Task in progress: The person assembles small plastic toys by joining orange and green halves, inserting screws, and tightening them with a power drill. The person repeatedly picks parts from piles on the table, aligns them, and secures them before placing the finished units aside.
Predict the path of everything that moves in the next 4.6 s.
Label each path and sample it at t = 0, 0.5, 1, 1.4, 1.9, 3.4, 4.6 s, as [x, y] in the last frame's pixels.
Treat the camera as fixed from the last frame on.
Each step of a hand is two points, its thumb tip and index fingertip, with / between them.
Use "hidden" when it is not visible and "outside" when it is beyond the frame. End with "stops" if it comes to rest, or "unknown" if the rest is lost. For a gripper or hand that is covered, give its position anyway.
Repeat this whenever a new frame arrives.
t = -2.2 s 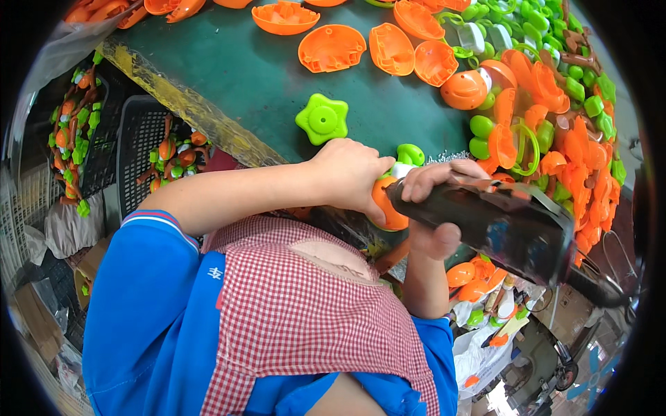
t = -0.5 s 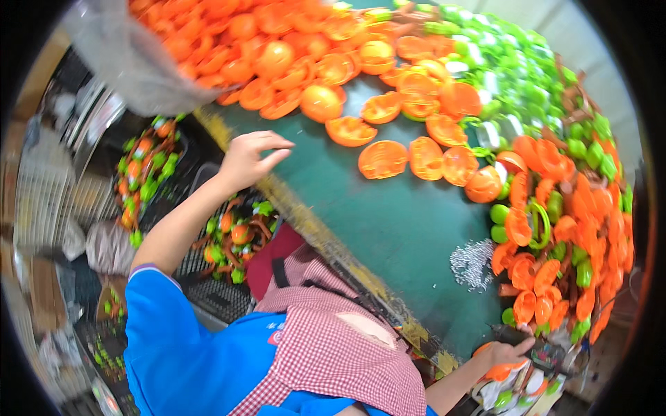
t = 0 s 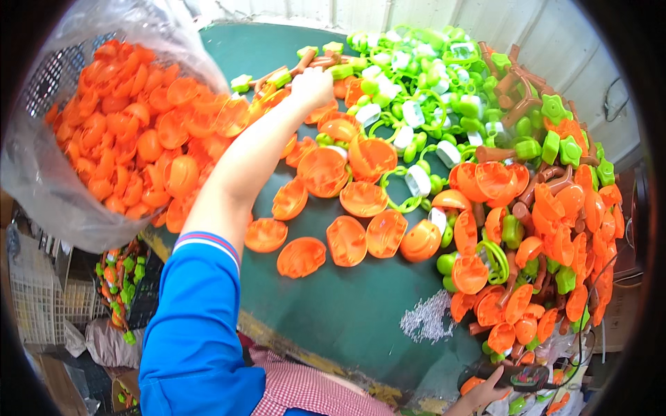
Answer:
black power drill: [517, 376] [518, 390] [526, 360] [517, 353] stops
green ring with white piece: hidden [421, 111] [429, 206] [349, 329] [352, 345] [350, 327] [371, 339]
brown branch with green star: [505, 154] [505, 154] [505, 154] [505, 154] [530, 148] [427, 360] [408, 362]
left hand: [331, 87]/[326, 79] [409, 102]/[422, 85] [386, 229]/[398, 221] [320, 346]/[331, 336] [364, 321]/[373, 315] [336, 367]/[339, 359] [346, 367]/[349, 366]
right hand: [503, 367]/[508, 368] [497, 375]/[503, 371] [470, 359]/[490, 363] [473, 154]/[482, 138] [514, 176]/[524, 171] [404, 368]/[416, 355] [398, 377]/[425, 369]

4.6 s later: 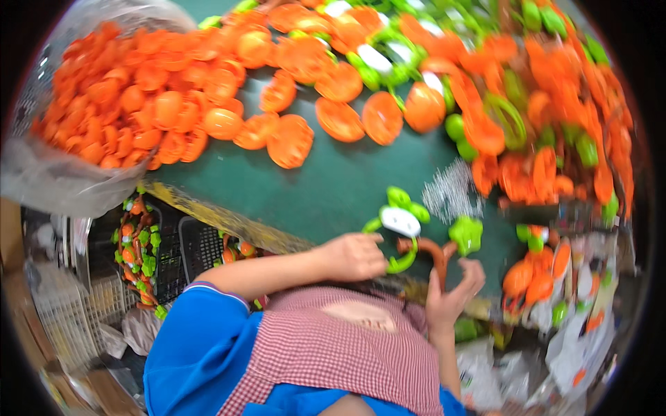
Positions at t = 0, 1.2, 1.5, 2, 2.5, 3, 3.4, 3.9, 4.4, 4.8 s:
green ring with white piece: [395, 229] [405, 230] [404, 218] [401, 224] [397, 230] [392, 234] [365, 242] stops
brown branch with green star: hidden outside outside [319, 212] [334, 220] [327, 220] stops
left hand: [374, 268]/[377, 266] [315, 1]/outside outside [332, 218]/[332, 219] [343, 231]/[337, 227] [347, 243]/[354, 235] [409, 317]/[409, 310] [403, 314]/[405, 308] [398, 312]/[401, 305] [393, 312]/[398, 305]
right hand: [433, 274]/[461, 259] [399, 275]/[396, 266] [397, 259]/[397, 253] [394, 266]/[396, 261] [393, 271]/[389, 264] [400, 273]/[400, 262] [327, 286]/[331, 270] [308, 291]/[314, 274] [321, 293]/[322, 273] [317, 290]/[321, 271]

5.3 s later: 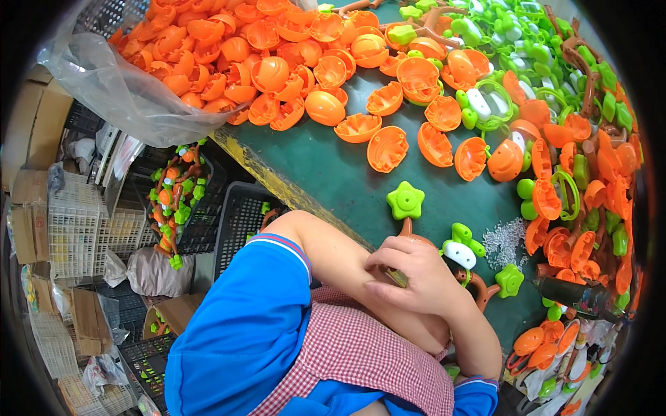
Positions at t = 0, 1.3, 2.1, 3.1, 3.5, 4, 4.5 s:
green ring with white piece: [459, 254] [459, 254] [459, 254] [459, 254] [464, 267] [477, 258] [466, 259]
orange half shell: [326, 109] [326, 109] [345, 116] [478, 254] [491, 294] [424, 322] [441, 269]
left hand: [413, 334]/[420, 330] [410, 334]/[419, 330] [339, 131]/[337, 97] [452, 270]/[471, 274] [442, 259]/[437, 235] [470, 240]/[456, 241] [466, 246]/[453, 244]
right hand: [367, 285]/[376, 272] [389, 276]/[392, 272] [475, 271]/[468, 271] [494, 259]/[486, 235] [499, 298]/[507, 286] [440, 324]/[435, 302] [461, 298]/[456, 263]

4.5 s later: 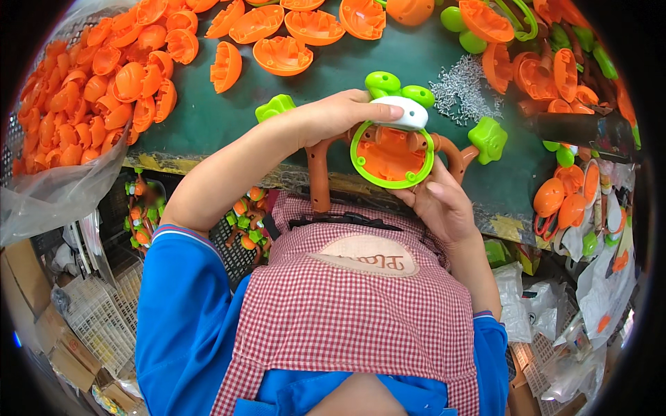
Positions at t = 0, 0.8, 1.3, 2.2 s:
green ring with white piece: [394, 130] [391, 141] stops
brown branch with green star: [459, 159] [452, 174] [450, 180] [450, 180]
orange half shell: [392, 154] [385, 161] [389, 166] [381, 164]
orange half shell with face: [362, 18] [362, 18] [345, 11] [380, 60]
left hand: [403, 113]/[396, 118] [402, 133]/[391, 132] [407, 143]/[390, 138] [400, 141]/[384, 137]
right hand: [433, 178]/[410, 137] [442, 164]/[446, 148] [344, 27]/outside [403, 77]/[368, 41]

